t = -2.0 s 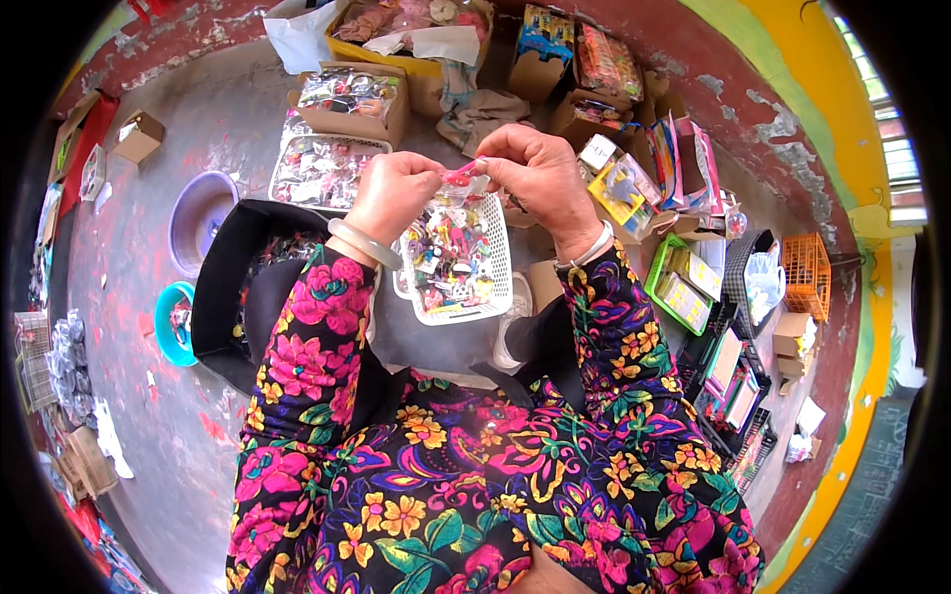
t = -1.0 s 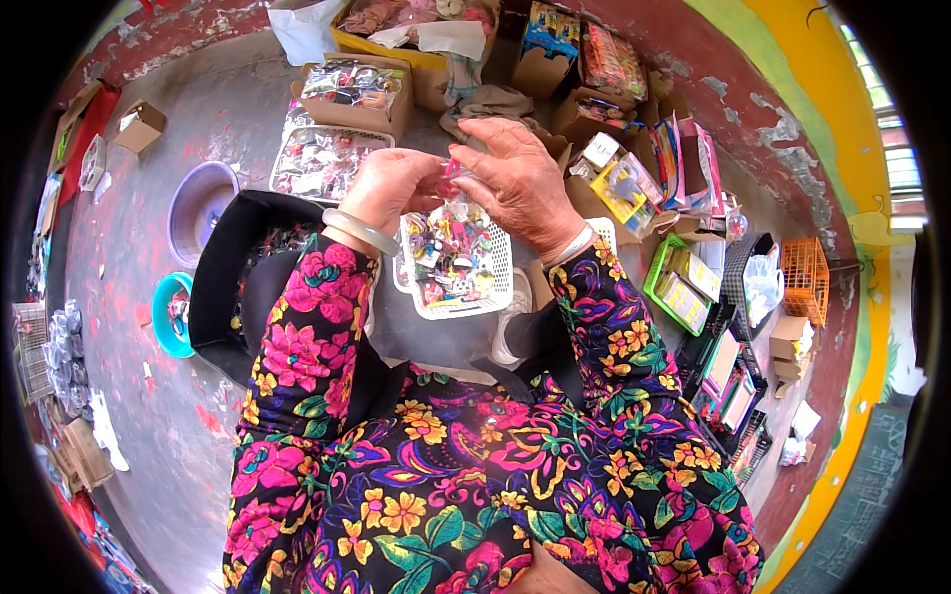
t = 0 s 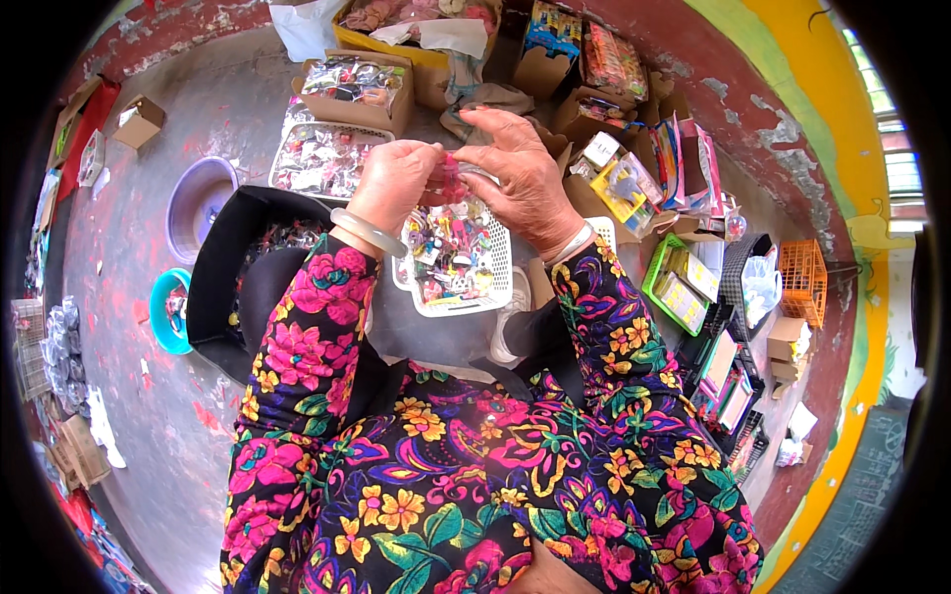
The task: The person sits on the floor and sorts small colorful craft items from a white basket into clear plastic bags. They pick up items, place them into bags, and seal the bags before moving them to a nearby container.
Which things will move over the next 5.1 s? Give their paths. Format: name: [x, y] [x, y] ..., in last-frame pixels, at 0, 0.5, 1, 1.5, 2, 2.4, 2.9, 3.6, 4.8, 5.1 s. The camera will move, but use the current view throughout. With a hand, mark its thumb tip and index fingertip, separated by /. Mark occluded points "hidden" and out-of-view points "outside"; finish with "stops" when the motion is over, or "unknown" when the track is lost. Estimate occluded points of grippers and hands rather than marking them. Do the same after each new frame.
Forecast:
small clear plastic bag with pink hair clip: [447, 178] [450, 182] [461, 181] [465, 177] [469, 177] [469, 179] [463, 177] stops
left hand: [438, 143]/[451, 159] [442, 147]/[455, 161] [454, 151]/[467, 169] [459, 158]/[464, 154] [461, 155]/[464, 153] [460, 158]/[466, 156] [460, 157]/[463, 157] [452, 145]/[461, 146] [443, 138]/[456, 143] [453, 149]/[461, 153]
right hand: [471, 175]/[464, 158] [471, 183]/[473, 167] [487, 182]/[486, 175] [484, 163]/[480, 159] [487, 158]/[483, 160] [488, 157]/[483, 161] [479, 158]/[475, 162] [487, 146]/[480, 145] [489, 139]/[483, 145] [476, 151]/[471, 153]

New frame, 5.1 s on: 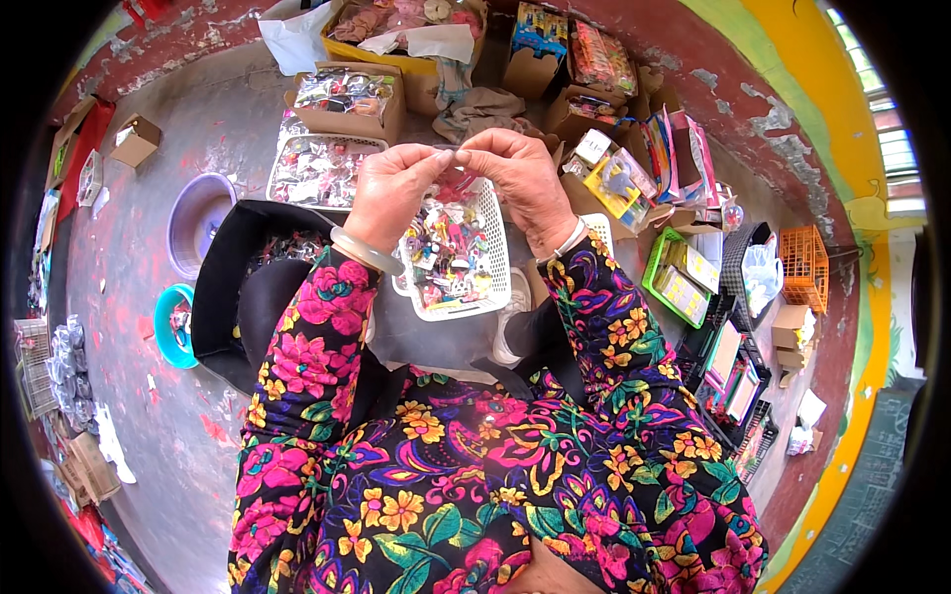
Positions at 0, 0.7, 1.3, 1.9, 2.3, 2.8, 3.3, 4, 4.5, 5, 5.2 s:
small clear plastic bag with pink hair clip: [455, 175] [464, 172] [464, 183] [473, 151] [203, 222] [273, 373] hidden hidden hidden hidden hidden
left hand: [443, 154]/[452, 157] [451, 153]/[461, 158] [451, 163]/[461, 162] [445, 153]/[454, 156] [206, 250]/[207, 234] [267, 375]/[267, 372] [254, 351]/[260, 352] [409, 158]/[416, 189] [405, 169]/[405, 194] [395, 180]/[400, 203] [391, 184]/[399, 205]
right hand: [465, 154]/[461, 156] [485, 138]/[482, 139] [475, 143]/[467, 143] [512, 115]/[494, 111] [502, 139]/[491, 145] [481, 185]/[474, 193] [496, 188]/[486, 195] [631, 287]/[622, 286] [561, 288]/[573, 280] [549, 276]/[567, 264] [546, 273]/[559, 253]

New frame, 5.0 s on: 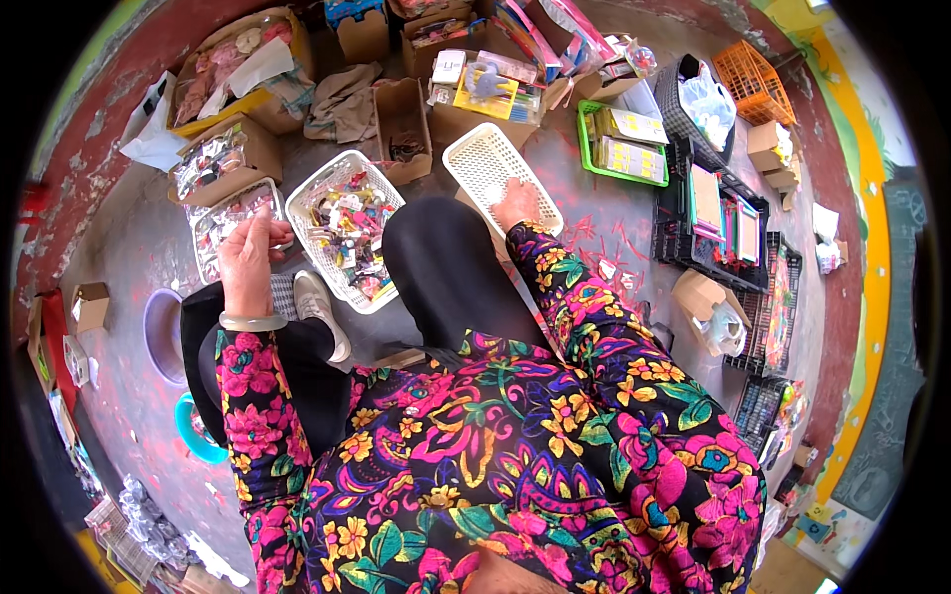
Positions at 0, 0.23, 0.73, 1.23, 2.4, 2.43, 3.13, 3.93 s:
small empty clear plastic bag: [499, 193] [493, 193] [504, 184] [522, 194] [272, 177] [273, 179] [281, 186] [292, 198]
left hand: [261, 208]/[280, 224] [260, 213]/[280, 226] [263, 216]/[280, 232] [268, 215]/[285, 229] [229, 191]/[245, 190] [230, 191]/[246, 189] [239, 188]/[262, 186] [283, 208]/[282, 204]
right hand: [498, 204]/[513, 184] [493, 202]/[499, 176] [507, 192]/[504, 176] [519, 187]/[525, 175] [286, 152]/[281, 159] [287, 153]/[283, 160] [296, 164]/[281, 160] [288, 183]/[290, 193]

